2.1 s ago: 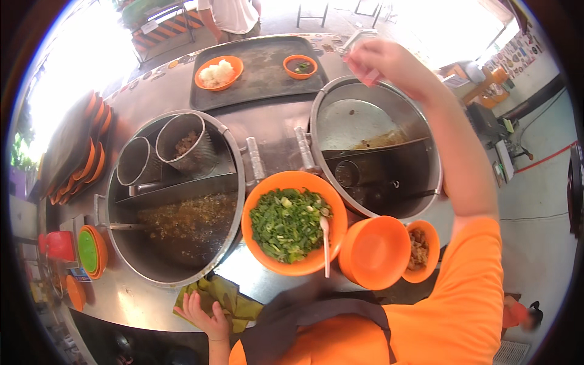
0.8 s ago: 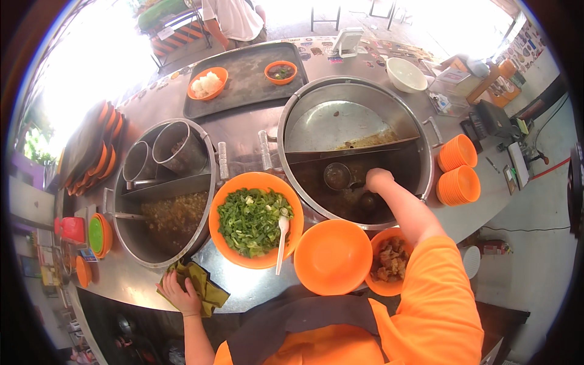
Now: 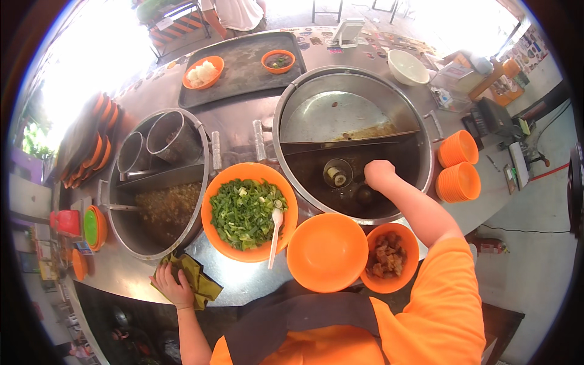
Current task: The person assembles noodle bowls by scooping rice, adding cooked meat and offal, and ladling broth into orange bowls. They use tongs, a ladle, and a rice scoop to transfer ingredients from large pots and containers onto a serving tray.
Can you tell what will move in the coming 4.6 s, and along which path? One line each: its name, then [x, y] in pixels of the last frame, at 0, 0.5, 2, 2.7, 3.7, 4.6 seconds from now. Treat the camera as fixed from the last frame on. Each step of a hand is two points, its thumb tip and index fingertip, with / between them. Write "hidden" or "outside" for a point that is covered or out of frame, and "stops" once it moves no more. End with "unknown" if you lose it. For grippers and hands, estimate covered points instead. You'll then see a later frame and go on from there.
metal tongs: [137, 173] [137, 173] [137, 173] [137, 173] [140, 173] [171, 123]
orange bowl of cooked meat: [390, 257] [390, 257] [392, 249] [424, 226] [427, 238] [427, 238]
perforated skimmer ladle: [365, 194] [365, 194] [365, 194] [365, 194] [387, 196] [355, 191]
left hand: [179, 271]/[169, 264] [179, 271]/[169, 264] [222, 273]/[224, 261] [288, 269]/[280, 269] [134, 175]/[133, 176] [140, 170]/[140, 137]
right hand: [373, 179]/[373, 177] [362, 182]/[369, 178] [411, 265]/[408, 258] [448, 234]/[441, 227] [426, 193]/[426, 187] [367, 175]/[366, 174]

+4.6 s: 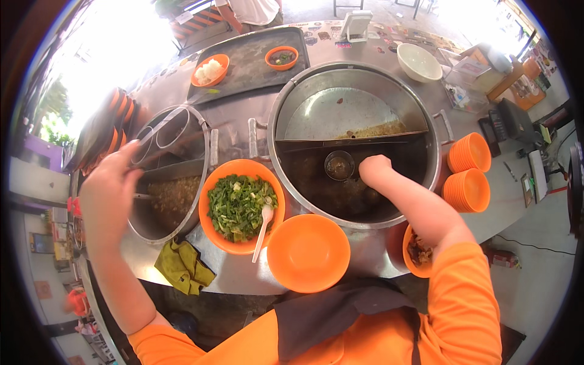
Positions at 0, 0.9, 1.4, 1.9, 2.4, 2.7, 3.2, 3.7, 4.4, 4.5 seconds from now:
metal tongs: [157, 130] [337, 170] [322, 167] [306, 167] [308, 165] [314, 162] [315, 124] [325, 115] [341, 107] [341, 105]
perforated skimmer ladle: [365, 190] [349, 180] [353, 177] [345, 179] [351, 190] [353, 189] hidden hidden hidden hidden
pale marrow bone: hidden [353, 184] [349, 173] [345, 167] [340, 165] [342, 163] [351, 121] [347, 115] [352, 118] [352, 115]
left hand: [134, 169]/[133, 141] [316, 173]/[317, 169] [292, 168]/[303, 157] [272, 175]/[278, 162] [282, 172]/[287, 160] [287, 167]/[293, 159] [287, 136]/[289, 124] [301, 116]/[303, 113] [317, 102]/[316, 103] [318, 101]/[316, 102]
right hand: [371, 175]/[370, 174] [418, 208]/[412, 203] [423, 206]/[412, 195] [388, 184]/[386, 182] [378, 187]/[376, 185] [377, 188]/[375, 190] [376, 196]/[383, 200] [373, 197]/[378, 198] stops

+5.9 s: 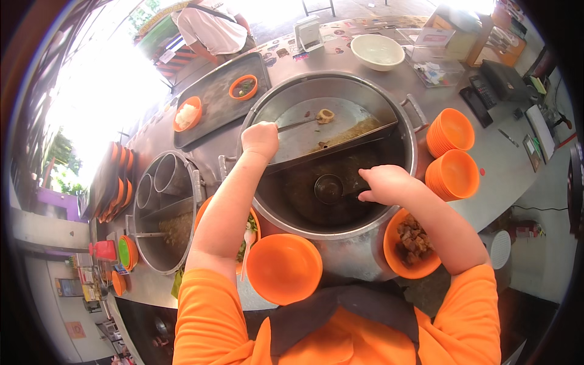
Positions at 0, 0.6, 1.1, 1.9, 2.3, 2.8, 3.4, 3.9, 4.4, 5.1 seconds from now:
metal tongs: [294, 125] [302, 124] [322, 150] [327, 201] [239, 209] [246, 205] [308, 190] [312, 196] stops
pale marrow bone: [325, 117] [322, 120] [371, 146] [416, 233] stops
left hand: [271, 133]/[272, 134] [283, 133]/[283, 129] [282, 163]/[288, 147] [282, 219]/[290, 196] [205, 238]/[200, 219] [224, 230]/[221, 213] [289, 208]/[289, 203] stops
right hand: [363, 198]/[369, 181] [424, 223]/[427, 186] [465, 229]/[473, 201] [411, 202]/[407, 179] [356, 203]/[359, 198] [365, 191]/[364, 189] [389, 194]/[382, 191] [393, 200]/[384, 196] [392, 199]/[381, 195] [389, 199]/[378, 194]

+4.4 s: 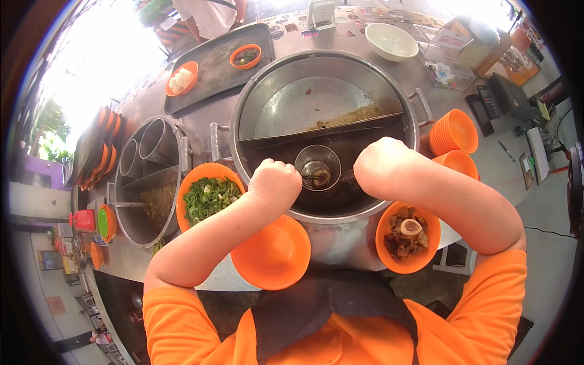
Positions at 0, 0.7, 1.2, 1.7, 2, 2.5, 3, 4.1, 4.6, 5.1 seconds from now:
metal tongs: [308, 176] [309, 174] [300, 171] [301, 168] [295, 173] [304, 172] [304, 167] [271, 163] [301, 173] [302, 176]
perforated skimmer ladle: [318, 168] [320, 166] [319, 165] [316, 164] [327, 163] [325, 180] [327, 177] hidden [325, 176] [321, 177]
left hand: [282, 187]/[283, 184] [282, 186]/[283, 183] [277, 181]/[277, 178] [279, 178]/[278, 177] [264, 174]/[265, 171] [287, 169]/[282, 172] [291, 166]/[281, 170] [238, 177]/[239, 174] [277, 183]/[277, 181] [277, 186]/[279, 184]
right hand: [392, 190]/[380, 184] [389, 189]/[378, 182] [386, 185]/[376, 180] [388, 187]/[377, 180] [391, 186]/[380, 178] [387, 204]/[373, 190] [383, 188]/[374, 184] [354, 177]/[352, 175] [387, 178]/[384, 179] [387, 188]/[397, 184]

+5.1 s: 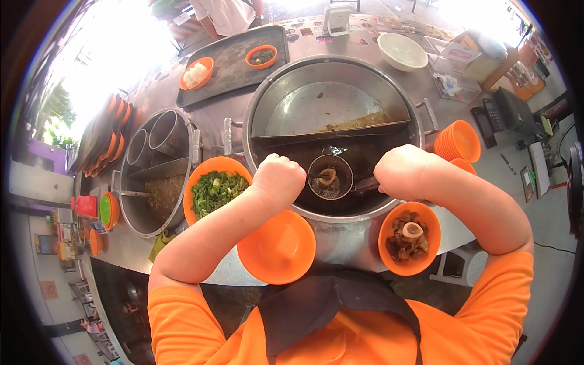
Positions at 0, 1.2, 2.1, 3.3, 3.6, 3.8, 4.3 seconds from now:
metal tongs: [311, 175] hidden [251, 167] [160, 235] stops
perforated skimmer ladle: [329, 177] [324, 177] hidden hidden hidden [358, 188] [358, 188]
left hand: [286, 183]/[288, 181] [297, 185]/[297, 184] [225, 198]/[219, 181] [184, 254]/[180, 249] [187, 254]/[182, 250] stops
right hand: [392, 190]/[402, 188] [381, 185]/[377, 184] [361, 182]/[358, 181] [358, 196]/[364, 191] [361, 175]/[371, 169] [419, 196]/[425, 202] [359, 194]/[367, 187]

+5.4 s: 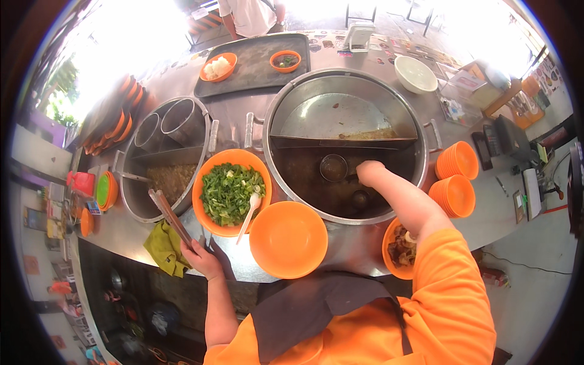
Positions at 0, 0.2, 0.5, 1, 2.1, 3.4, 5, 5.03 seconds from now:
metal tongs: [171, 217] [159, 229] [143, 238] [126, 251] [106, 230] [393, 225] hidden hidden
left hand: [193, 242]/[183, 239] [185, 248]/[177, 245] [167, 255]/[158, 255] [146, 247]/[143, 251] [131, 236]/[128, 234] [367, 218]/[375, 212] [328, 173]/[325, 172] [329, 173]/[325, 172]
right hand: [364, 181]/[364, 176] [363, 185]/[363, 176] [359, 180]/[367, 163] [504, 227]/[509, 227] [474, 234]/[482, 233] [464, 236]/[475, 235] stops

